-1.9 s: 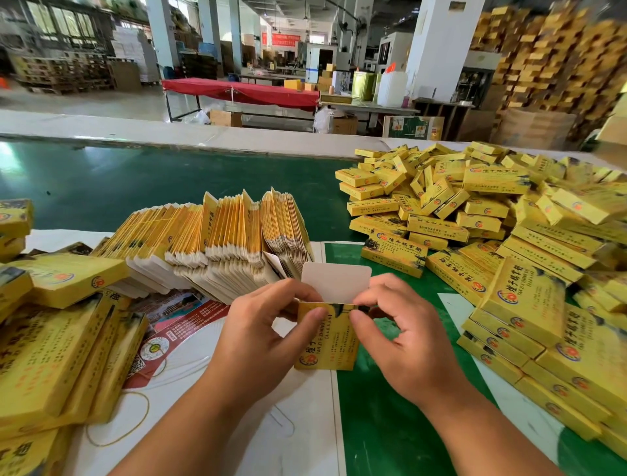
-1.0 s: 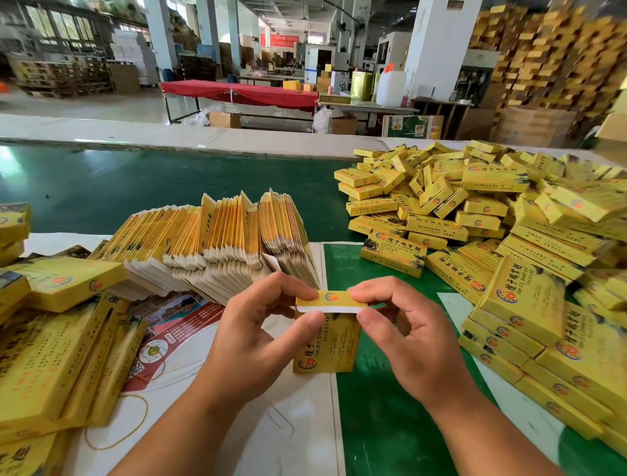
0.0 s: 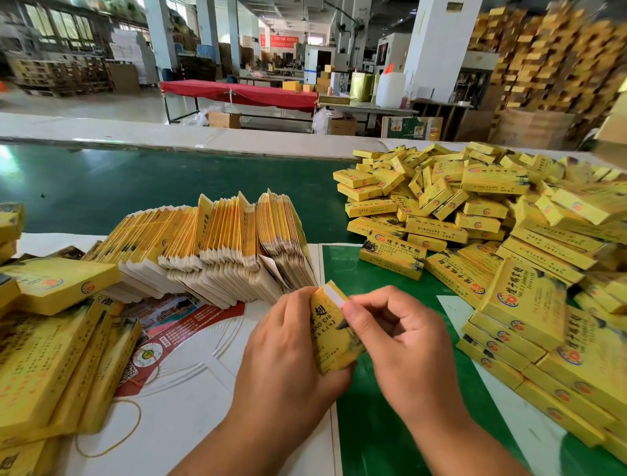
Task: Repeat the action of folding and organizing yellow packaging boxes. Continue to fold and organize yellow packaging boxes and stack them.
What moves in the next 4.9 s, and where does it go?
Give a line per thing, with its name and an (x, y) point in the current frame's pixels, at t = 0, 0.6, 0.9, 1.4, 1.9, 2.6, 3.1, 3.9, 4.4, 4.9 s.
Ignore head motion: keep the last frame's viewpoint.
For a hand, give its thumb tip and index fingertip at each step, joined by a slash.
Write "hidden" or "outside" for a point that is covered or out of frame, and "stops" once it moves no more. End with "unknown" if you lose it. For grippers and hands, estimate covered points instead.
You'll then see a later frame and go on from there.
yellow packaging box: (331, 332) (326, 330) (327, 333) (348, 350) (386, 346) outside hidden hidden hidden hidden
yellow packaging box: hidden hidden hidden hidden hidden hidden hidden (296, 258) (305, 306) (318, 375)
left hand: (360, 369)/(331, 297) (350, 359)/(319, 295) (355, 351)/(318, 259) (329, 313)/(345, 299) (329, 332)/(329, 287) (331, 338)/(333, 320) (314, 314)/(321, 327) (277, 284)/(281, 312) unknown
right hand: (347, 304)/(343, 308) (343, 311)/(331, 293) (337, 316)/(333, 285) (362, 315)/(357, 306) (411, 344)/(406, 323) outside (586, 312)/(583, 312) (308, 293)/(302, 272) unknown

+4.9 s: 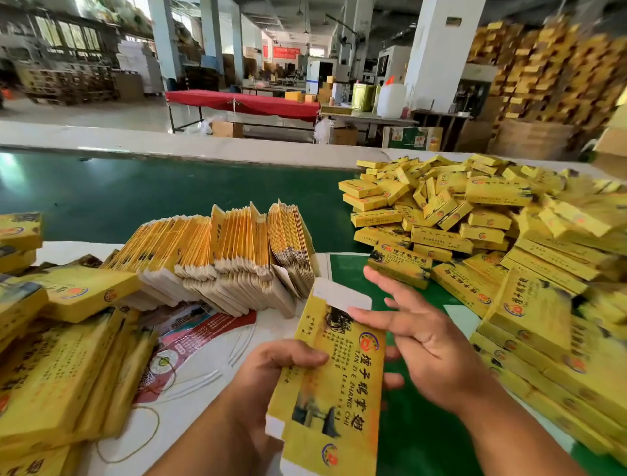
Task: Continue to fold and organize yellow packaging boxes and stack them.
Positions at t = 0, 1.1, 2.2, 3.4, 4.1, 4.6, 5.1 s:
yellow packaging box: (333, 383) (349, 398) (341, 361) (355, 363) (329, 384) (344, 386) (361, 397)
left hand: (359, 362)/(387, 371) (370, 384)/(404, 379) (358, 343)/(339, 323) (396, 362)/(337, 290) (333, 385)/(369, 345) (351, 340)/(340, 310) (359, 353)/(341, 326)
right hand: (385, 329)/(345, 314) (367, 334)/(360, 355) (362, 330)/(347, 337) (378, 306)/(382, 346) (364, 342)/(356, 310) (369, 323)/(370, 354) (375, 319)/(385, 357)

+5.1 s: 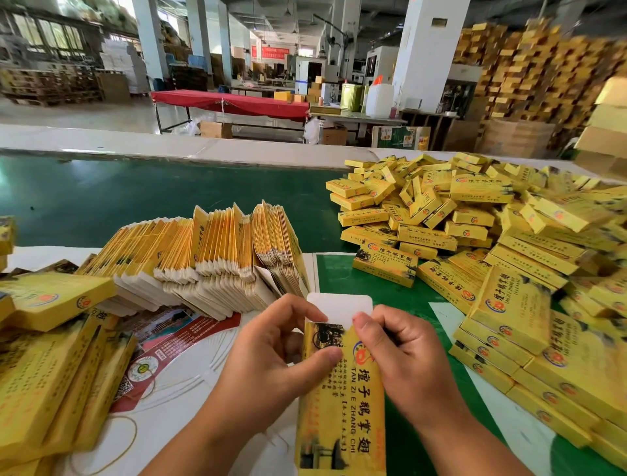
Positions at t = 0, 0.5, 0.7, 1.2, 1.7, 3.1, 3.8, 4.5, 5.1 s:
yellow packaging box: (343, 398) (350, 392) (329, 390) (330, 395) (313, 396) (312, 346) (336, 328) (326, 349) (324, 354)
left hand: (340, 353)/(323, 326) (332, 330)/(321, 329) (312, 334)/(304, 281) (325, 321)/(315, 329) (323, 331)/(321, 310) (345, 366)/(307, 291) (332, 336)/(328, 309) (322, 334)/(314, 311) (321, 321)/(313, 327)
right hand: (356, 318)/(368, 357) (355, 327)/(354, 310) (345, 337)/(343, 292) (347, 335)/(339, 319) (336, 336)/(339, 342) (332, 329)/(330, 307) (365, 315)/(352, 337) (346, 324)/(361, 294) (346, 326)/(350, 324)

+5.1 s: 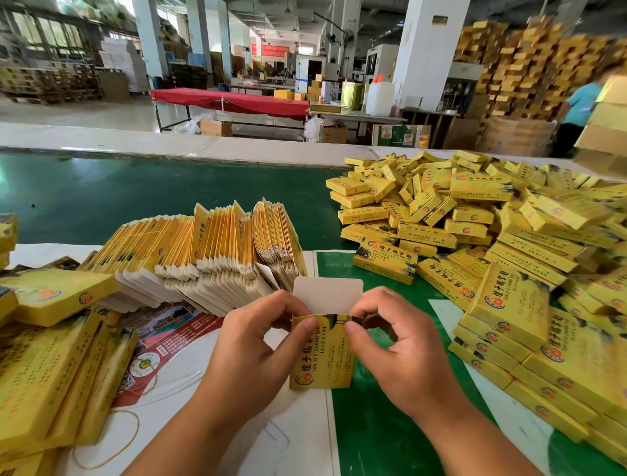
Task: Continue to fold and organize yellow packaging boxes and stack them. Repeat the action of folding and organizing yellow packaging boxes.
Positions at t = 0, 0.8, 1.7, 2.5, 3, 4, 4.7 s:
yellow packaging box: (323, 349) (325, 351) (322, 340) (306, 332) (325, 345) outside outside
left hand: (320, 316)/(313, 322) (311, 316)/(315, 308) (356, 368)/(323, 302) (337, 348)/(305, 288) (310, 309)/(327, 292) (305, 321)/(315, 313) (306, 329)/(316, 338)
right hand: (346, 322)/(350, 320) (353, 316)/(342, 308) (331, 316)/(331, 316) (321, 330)/(313, 294) (344, 321)/(334, 299) outside outside

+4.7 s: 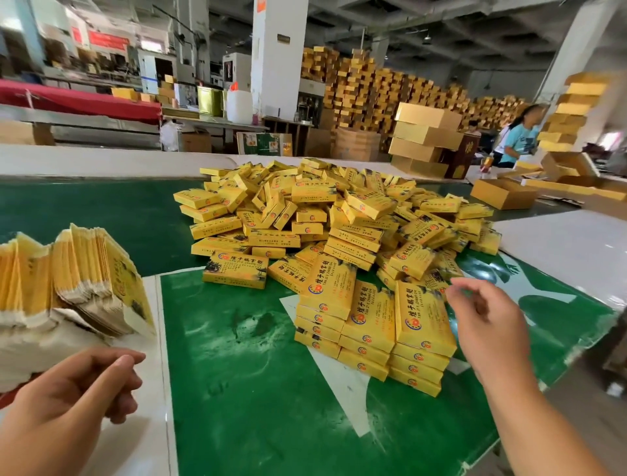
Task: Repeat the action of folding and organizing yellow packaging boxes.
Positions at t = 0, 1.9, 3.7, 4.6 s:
yellow packaging box: hidden (90, 406) (138, 427) (151, 391)
left hand: (132, 371)/(145, 377) outside (171, 410)/(195, 415) (154, 368)/(150, 356)
right hand: (449, 287)/(445, 283) (186, 368)/(127, 319) (164, 352)/(180, 368) (166, 352)/(167, 364)

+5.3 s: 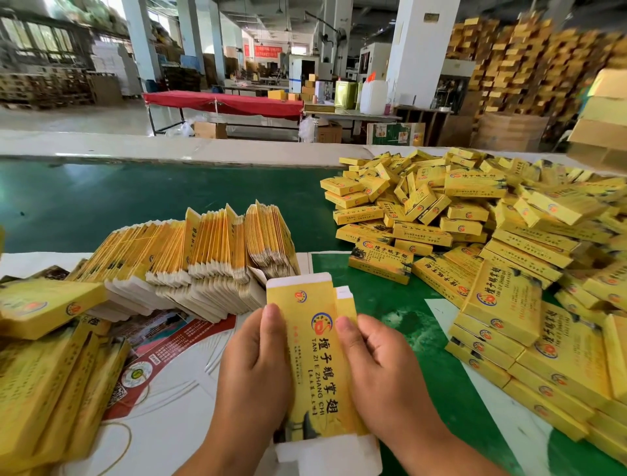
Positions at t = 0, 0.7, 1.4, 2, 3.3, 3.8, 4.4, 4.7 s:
yellow packaging box: (318, 368) (336, 365) (310, 392) (345, 399) (323, 399) (316, 404) (318, 349) (321, 347)
left hand: (274, 303)/(308, 318) (357, 347)/(327, 306) (327, 384)/(360, 352) (336, 358)/(323, 316) (309, 318)/(313, 331) (311, 336)/(313, 319) (353, 381)/(319, 309) (351, 377)/(315, 304)
right hand: (339, 319)/(341, 354) (357, 298)/(359, 334) (352, 325)/(350, 334) (364, 311)/(370, 341) (338, 340)/(327, 325) (332, 338)/(326, 338) (344, 311)/(342, 329) (348, 310)/(346, 333)

